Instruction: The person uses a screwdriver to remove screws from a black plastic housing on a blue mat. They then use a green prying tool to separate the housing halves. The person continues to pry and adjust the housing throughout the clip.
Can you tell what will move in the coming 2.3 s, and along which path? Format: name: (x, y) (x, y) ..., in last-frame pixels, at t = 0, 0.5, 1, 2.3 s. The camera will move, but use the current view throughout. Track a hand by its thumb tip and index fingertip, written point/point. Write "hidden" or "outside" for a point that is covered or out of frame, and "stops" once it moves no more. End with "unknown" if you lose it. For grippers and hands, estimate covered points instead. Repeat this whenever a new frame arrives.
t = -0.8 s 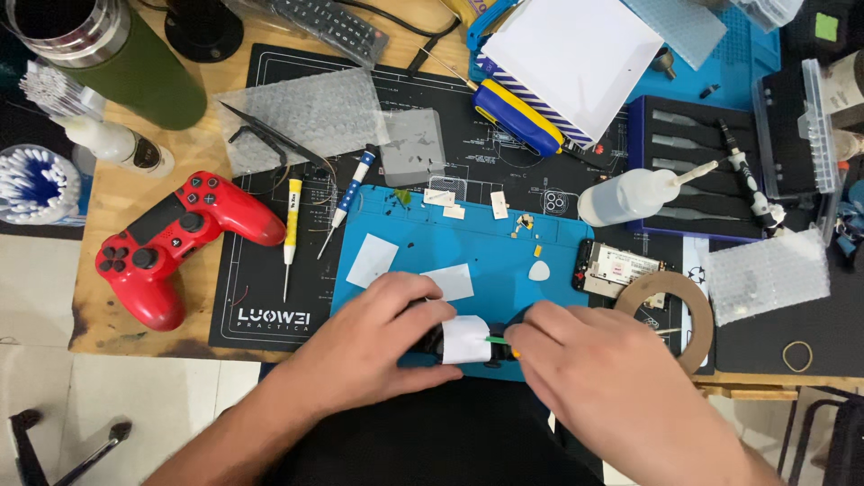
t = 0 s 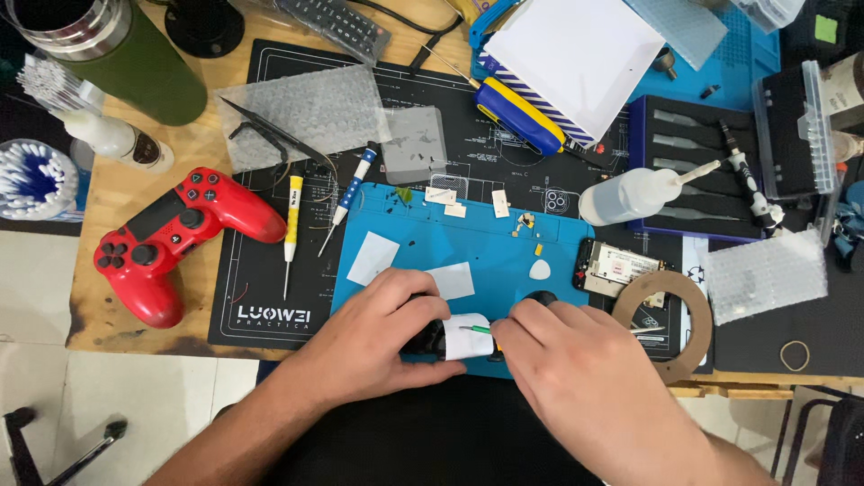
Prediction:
black game controller: (475, 336) (477, 335) (476, 333) (476, 284)
folded white paper: (467, 336) (469, 336) (469, 334) (501, 355)
green prying tool: (482, 329) (484, 330) (500, 326) (569, 308)
orange-capped screwdriver: (499, 348) hidden hidden (587, 299)
left hand: (461, 369)/(448, 315) (461, 361)/(444, 323) (459, 359)/(442, 321) (458, 336)/(475, 308)
right hand: (508, 345)/(515, 354) (515, 355)/(516, 362) (543, 350)/(538, 362) (551, 312)/(550, 291)

